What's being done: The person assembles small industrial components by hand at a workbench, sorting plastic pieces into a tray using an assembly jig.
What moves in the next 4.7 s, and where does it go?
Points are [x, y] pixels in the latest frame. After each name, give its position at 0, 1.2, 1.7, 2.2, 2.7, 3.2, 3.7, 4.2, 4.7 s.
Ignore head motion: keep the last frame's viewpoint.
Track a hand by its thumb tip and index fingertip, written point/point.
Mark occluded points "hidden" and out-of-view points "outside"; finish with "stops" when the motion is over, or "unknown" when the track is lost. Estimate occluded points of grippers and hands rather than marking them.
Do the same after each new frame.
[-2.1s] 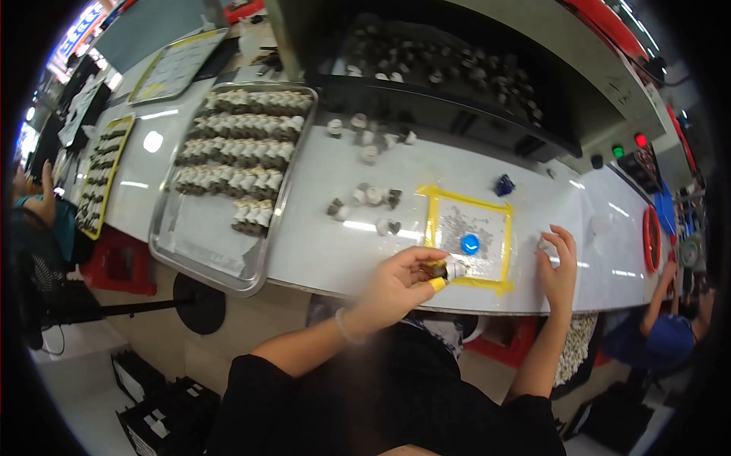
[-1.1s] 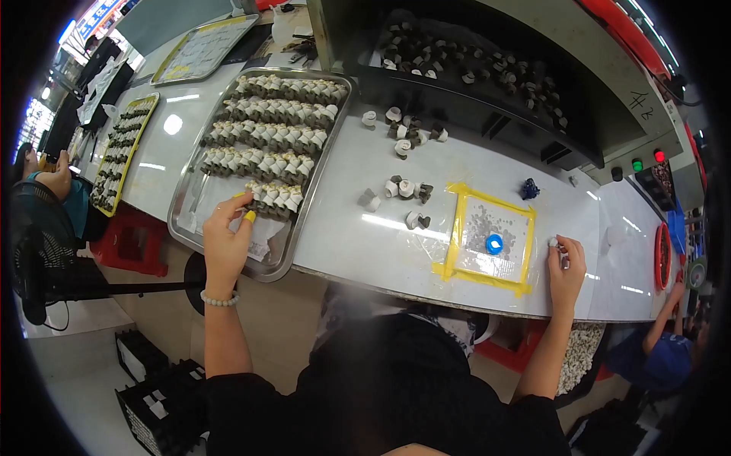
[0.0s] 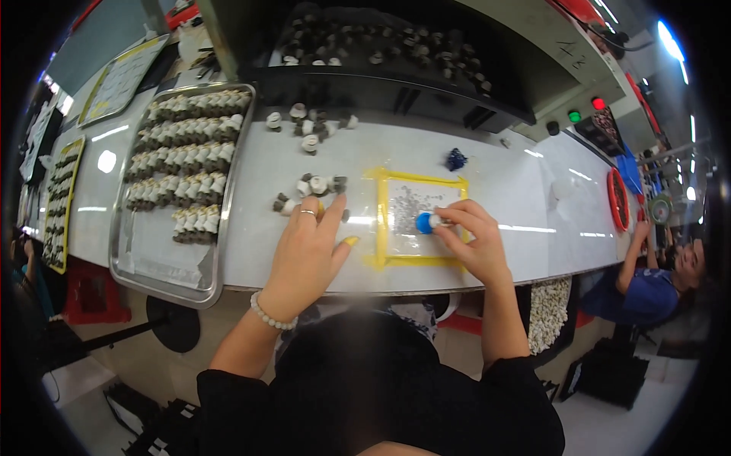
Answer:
white figurine upper half: [440, 221] [434, 223] [439, 221] [446, 220] [441, 221] [433, 222] [436, 230] [418, 247] [412, 244]
white and brown figurine lower half: [342, 215] [359, 226] [364, 233] [372, 246] [384, 243] [386, 245] [398, 247] [402, 252] [398, 248]
left hand: [342, 242]/[342, 205] [360, 249]/[374, 223] [361, 247]/[361, 222] [376, 255]/[380, 239] [385, 253]/[391, 226] [377, 251]/[382, 230] [390, 250]/[395, 235] [394, 255]/[401, 242] [382, 240]/[397, 236]
right hand: [443, 228]/[443, 210] [439, 232]/[436, 218] [440, 231]/[439, 211] [443, 230]/[442, 211] [442, 231]/[440, 213] [438, 230]/[433, 217] [438, 239]/[435, 220] [424, 256]/[419, 234] [418, 251]/[413, 233]

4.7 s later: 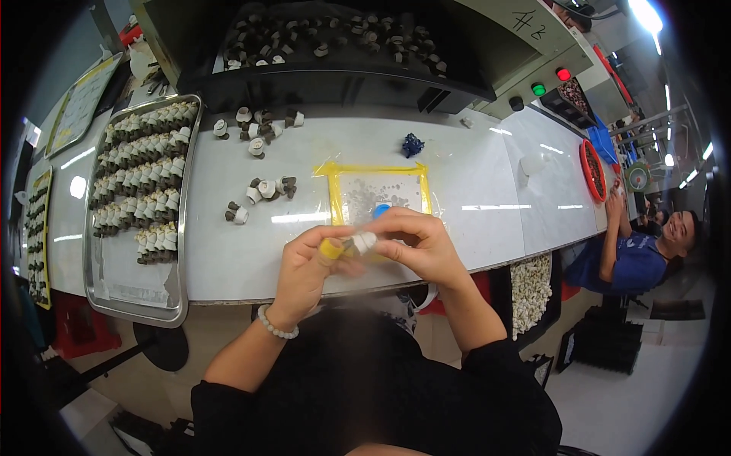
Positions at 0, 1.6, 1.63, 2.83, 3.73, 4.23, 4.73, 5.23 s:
white figurine upper half: [369, 239] [480, 182] [479, 182] hidden [495, 174] stops
white and brown figurine lower half: [354, 245] [474, 175] [473, 175] hidden [494, 163] stops
black plastic bin of parts: [333, 59] [333, 59] [333, 59] [336, 70] [334, 81] [335, 76] [337, 76] [347, 61]
left hand: [335, 239]/[353, 232] [329, 288]/[329, 283] [330, 290]/[330, 284] [340, 296]/[337, 288] [338, 299]/[338, 289] [344, 300]/[339, 293] [336, 296]/[336, 289] [328, 293]/[331, 283]
right hand: [376, 246]/[368, 227] [478, 193]/[481, 182] [477, 193]/[480, 182] [432, 115]/[435, 95] [438, 136]/[433, 119] [443, 139]/[438, 121] [434, 133]/[433, 117] [426, 114]/[433, 99]

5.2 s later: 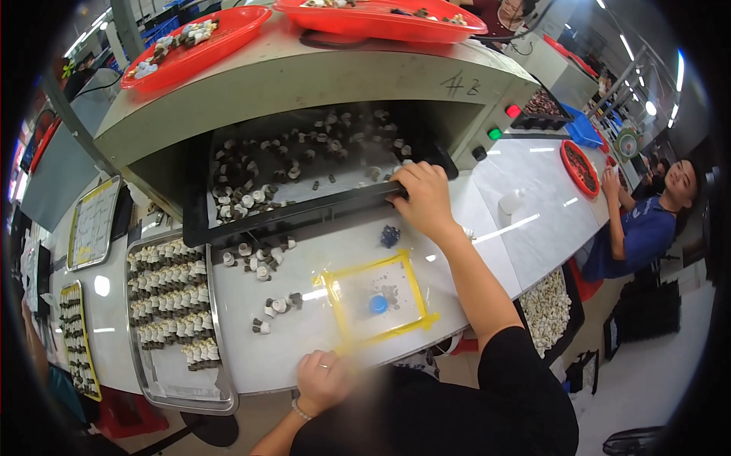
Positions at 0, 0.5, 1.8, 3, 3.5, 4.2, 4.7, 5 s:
small white and brown figurine part: hidden hidden hidden hidden hidden [341, 12] [349, 7] [480, 3]
left hand: [348, 369]/[348, 362] [342, 367]/[344, 359] [345, 359]/[343, 356] [347, 361]/[345, 356] [348, 357]/[347, 354] [355, 357]/[350, 355] [355, 355]/[350, 354] [351, 363]/[349, 359]
right hand: [396, 197]/[396, 184] [470, 240]/[473, 217] [490, 175]/[487, 173] [479, 182]/[483, 166] outside [347, 15]/[344, 7] [354, 15]/[346, 11] [481, 18]/outside

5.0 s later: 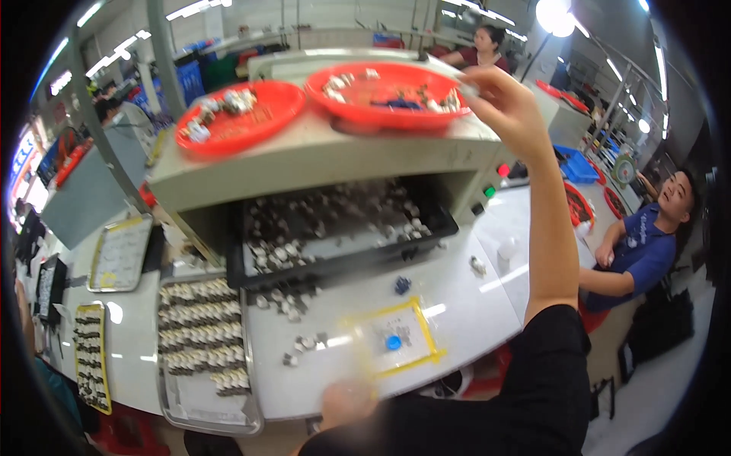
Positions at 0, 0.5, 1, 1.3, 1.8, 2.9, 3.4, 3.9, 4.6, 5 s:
small white and brown figurine part: [468, 90] [492, 282] [490, 280] [416, 230] hidden hidden hidden hidden hidden hidden
small white and brown figurine part: hidden hidden hidden hidden hidden hidden hidden [336, 227] [516, 247] [490, 261]
left hand: [369, 395]/[367, 390] [363, 396]/[365, 389] [361, 395]/[362, 387] [345, 398]/[343, 386] [291, 254]/[279, 239] [314, 248]/[308, 216] [315, 249]/[309, 219] [302, 262]/[302, 253] [290, 256]/[294, 253] [290, 252]/[291, 251]
right hand: [469, 104]/[460, 84] [487, 289]/[489, 270] [487, 284]/[485, 277] [428, 236]/[423, 227] [370, 212]/[366, 186] [349, 253]/[343, 248] [345, 254]/[331, 247] [350, 240]/[343, 236] [517, 256]/[517, 252] [491, 267]/[492, 261]

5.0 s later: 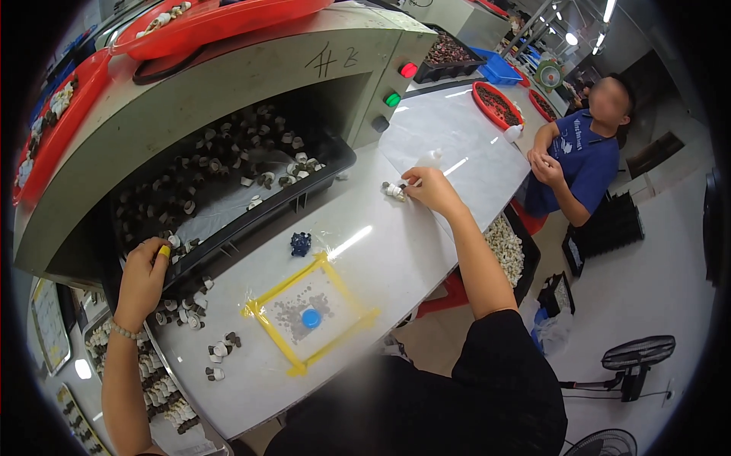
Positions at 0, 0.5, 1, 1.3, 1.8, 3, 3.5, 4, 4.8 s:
handful of white and brown figurine parts: hidden hidden [207, 188] [215, 188] [224, 184] [210, 182] [207, 327] [208, 317] [208, 317]
left hand: [160, 254]/[164, 249] [177, 258]/[156, 223] [199, 223]/[181, 175] [201, 216]/[186, 163] [213, 189]/[213, 164] [198, 192]/[204, 183] [218, 351]/[197, 313] [220, 378]/[179, 340] [273, 382]/[259, 372]
right hand: [409, 189]/[408, 182] [289, 164]/[273, 138] [229, 196]/[210, 162] [246, 190]/[217, 164] [225, 181]/[213, 164] [213, 197]/[202, 162] [237, 347]/[204, 315] [257, 323]/[228, 299] [411, 217]/[409, 204]

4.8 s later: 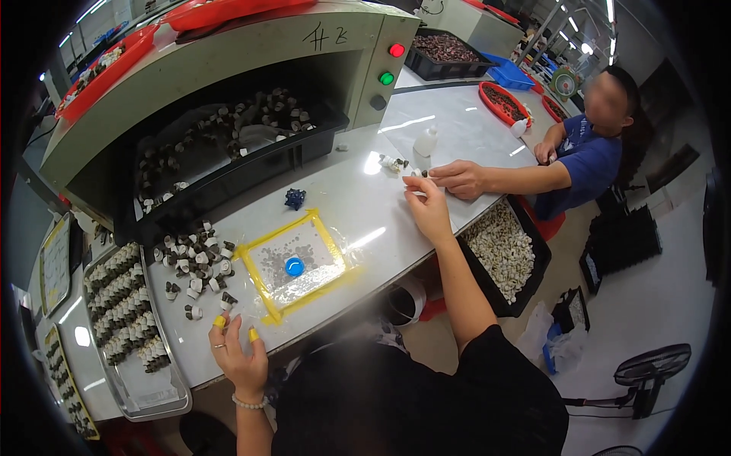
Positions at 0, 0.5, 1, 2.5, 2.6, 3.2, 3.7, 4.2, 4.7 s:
small white and brown figurine part: [419, 174] [415, 172] [398, 170] stops
translucent glue bottle: [425, 142] [425, 142] [425, 142] [330, 254] [329, 254] [329, 254] [375, 201] [418, 136] [409, 132]
left hand: [250, 336]/[237, 319] [254, 337]/[243, 320] [257, 339]/[246, 322] [258, 322]/[238, 299] stops
right hand: [409, 192]/[407, 179] [415, 177]/[415, 161] [429, 143]/[446, 131] [334, 267]/[341, 242] [335, 266]/[343, 241] [337, 267]/[341, 241] [373, 215]/[370, 199] [413, 129]/[420, 125] [331, 189]/[325, 178]

